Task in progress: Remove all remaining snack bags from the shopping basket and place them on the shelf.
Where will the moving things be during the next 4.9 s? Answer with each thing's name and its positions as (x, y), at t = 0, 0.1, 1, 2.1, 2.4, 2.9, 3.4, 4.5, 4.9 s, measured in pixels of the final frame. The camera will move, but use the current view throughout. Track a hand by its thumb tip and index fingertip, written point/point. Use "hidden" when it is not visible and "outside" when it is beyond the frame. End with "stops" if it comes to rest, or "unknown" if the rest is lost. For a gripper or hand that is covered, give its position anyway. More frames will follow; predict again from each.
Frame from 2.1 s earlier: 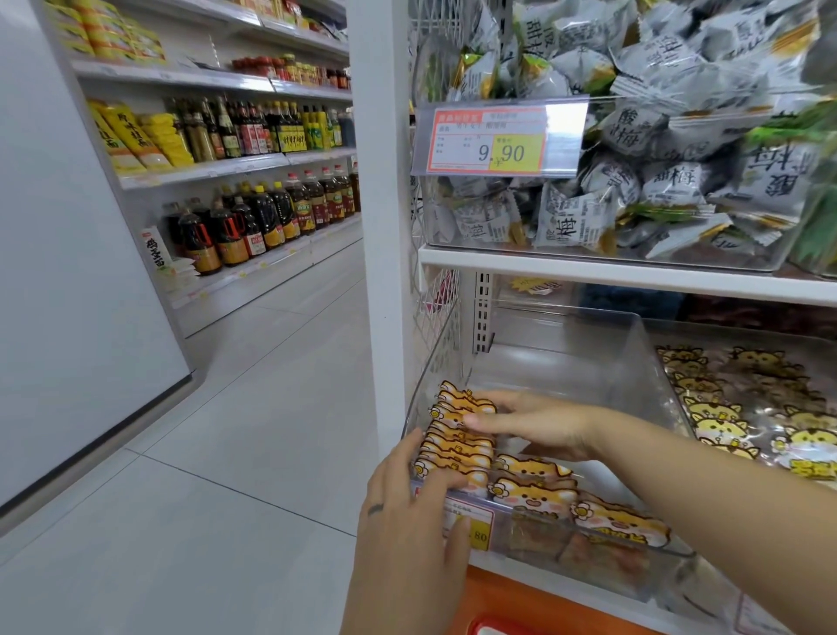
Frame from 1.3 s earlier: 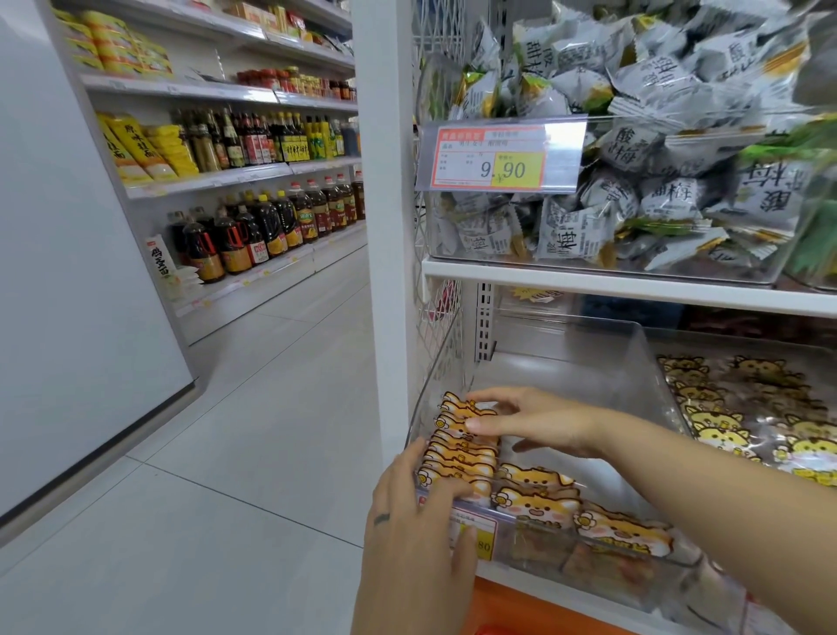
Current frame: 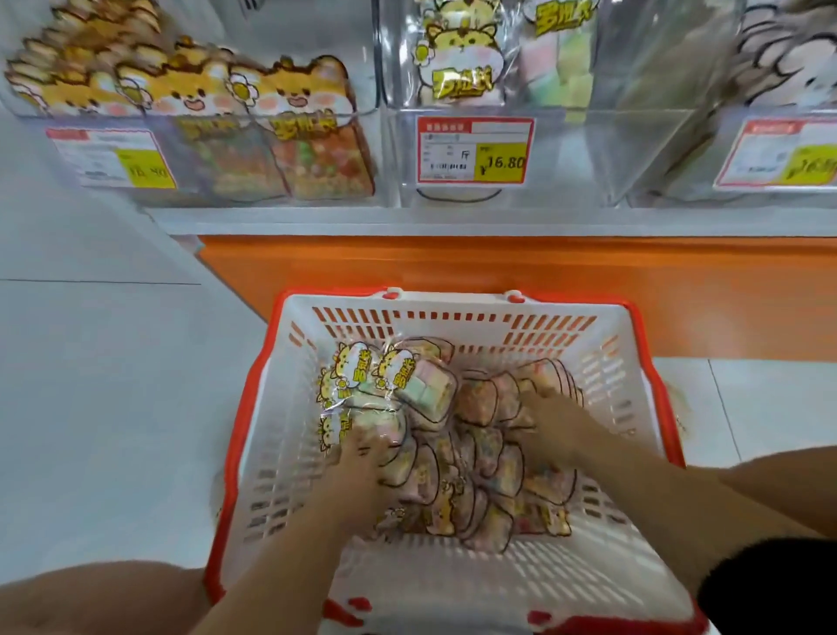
pastel marshmallow bag: (421, 382) (421, 382) (456, 382) (584, 173) outside (570, 31) (576, 91) (575, 55) (563, 58)
left hand: (409, 486)/(392, 439) (407, 494)/(393, 437) (358, 426)/(320, 424) (596, 186)/(468, 109) (689, 18)/outside (543, 96)/outside (508, 94)/outside (477, 119)/(465, 150) (516, 117)/(499, 104)

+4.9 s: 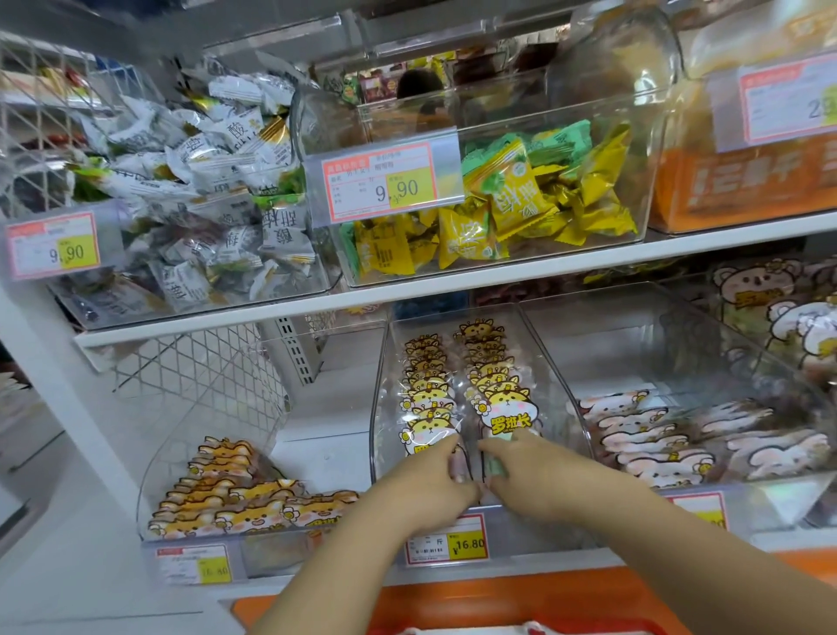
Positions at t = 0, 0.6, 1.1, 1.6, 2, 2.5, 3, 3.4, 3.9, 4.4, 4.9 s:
left hand: (480, 486)/(470, 466) (462, 484)/(462, 486) outside/(433, 627) outside outside outside outside outside outside outside outside
right hand: (491, 479)/(476, 452) (513, 481)/(504, 473) outside outside outside outside outside outside outside outside outside

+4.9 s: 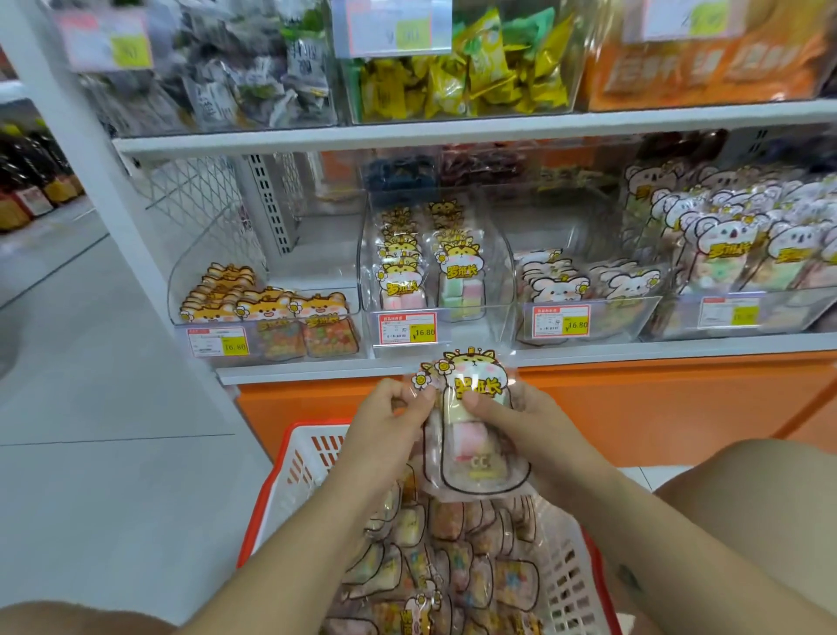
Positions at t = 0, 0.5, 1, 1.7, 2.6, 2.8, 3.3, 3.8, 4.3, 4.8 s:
pastel marshmallow bag: (479, 424) (471, 412) (430, 400) (459, 263) (463, 298) stops
left hand: (435, 383)/(423, 409) (483, 397)/(440, 362) (434, 404)/(421, 333) (405, 302)/(412, 275) (448, 306)/(433, 307) (450, 306)/(434, 306) (437, 300)/(431, 299) (401, 390)/(413, 367) (364, 607)/(366, 582) (382, 628)/(388, 597)
right hand: (459, 402)/(453, 395) (457, 394)/(465, 373) (446, 364)/(445, 335) (462, 261)/(456, 226) (476, 279)/(464, 243) (482, 274)/(470, 250) (487, 303)/(479, 270) (447, 399)/(440, 373) (467, 575)/(462, 553) (479, 569)/(493, 579)

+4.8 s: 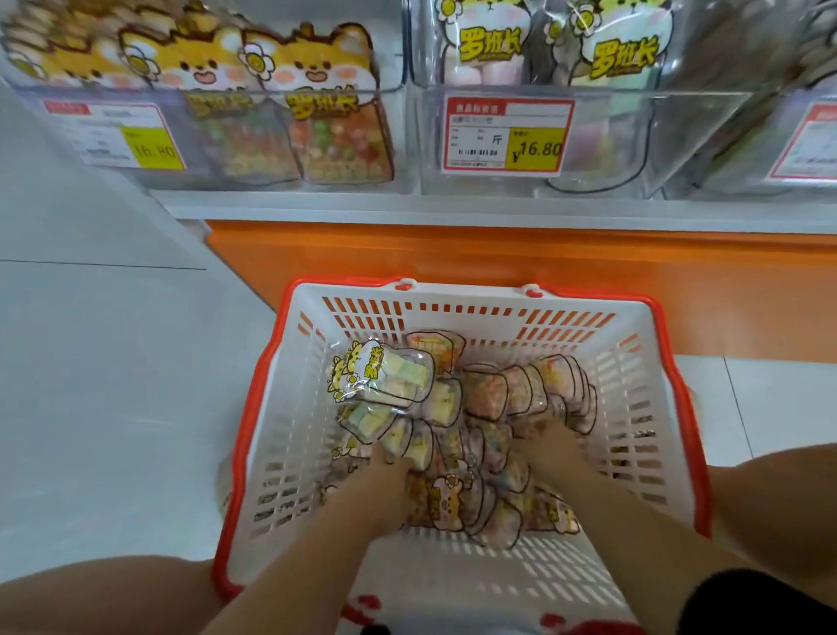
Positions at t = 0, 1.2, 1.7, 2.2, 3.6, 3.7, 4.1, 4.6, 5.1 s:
orange fox candy bags: (534, 426) (494, 406) (505, 390) (440, 268) outside outside outside outside outside
left hand: (405, 500)/(412, 466) (484, 337)/(530, 384) (504, 399)/(481, 344) (436, 308)/(434, 224) (148, 84)/outside (172, 95)/outside (125, 83)/outside (153, 137)/(93, 10) (133, 114)/outside
right hand: (514, 451)/(528, 462) (500, 419)/(514, 429) (517, 394)/(539, 309) (418, 240)/(459, 235) outside outside (193, 2)/outside (249, 32)/(222, 14) (251, 41)/(216, 32)

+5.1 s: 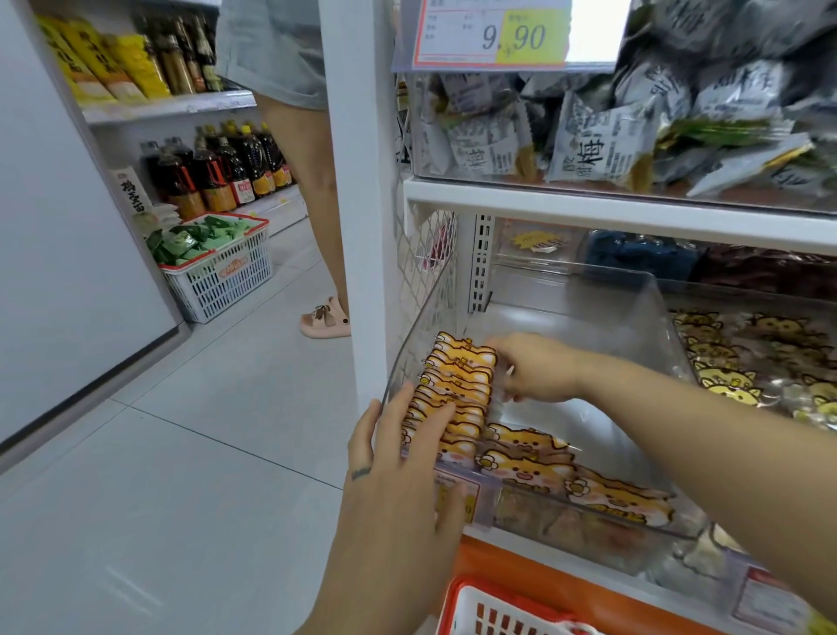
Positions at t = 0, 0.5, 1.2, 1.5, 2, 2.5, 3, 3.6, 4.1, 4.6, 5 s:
left hand: (467, 487)/(458, 399) (473, 470)/(460, 388) outside outside outside outside outside outside outside outside outside/(624, 537)
right hand: (499, 386)/(481, 381) (510, 389)/(496, 343) outside outside outside outside outside outside outside outside outside/(704, 614)

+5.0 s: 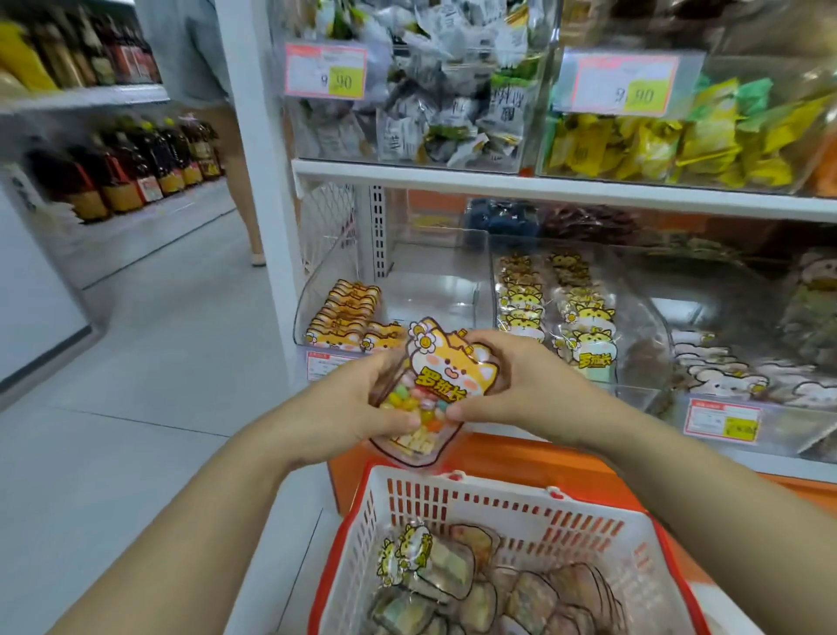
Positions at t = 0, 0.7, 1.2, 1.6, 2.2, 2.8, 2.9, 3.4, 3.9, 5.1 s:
orange fox candy bags: (432, 393) (412, 252) (371, 283) (365, 284) stops
orange fox candy bags: (531, 600) (531, 600) (531, 600) (531, 600) (531, 600) (531, 600) (531, 600) (531, 600) (531, 600) (543, 576)
left hand: (423, 424)/(433, 357) (351, 354)/(346, 310) (359, 375)/(351, 327) (358, 372)/(353, 322) (361, 371)/(353, 326) (352, 369)/(356, 323) (355, 370)/(364, 331) (463, 605)/(474, 582) outside (548, 616)/(539, 587)
right hand: (443, 419)/(446, 359) (425, 260)/(422, 246) (372, 294)/(373, 281) (367, 290)/(367, 287) (366, 289)/(363, 282) (376, 283)/(380, 261) (391, 292)/(388, 265) (548, 578)/(542, 566) (561, 623)/(573, 586) (576, 591)/(569, 568)

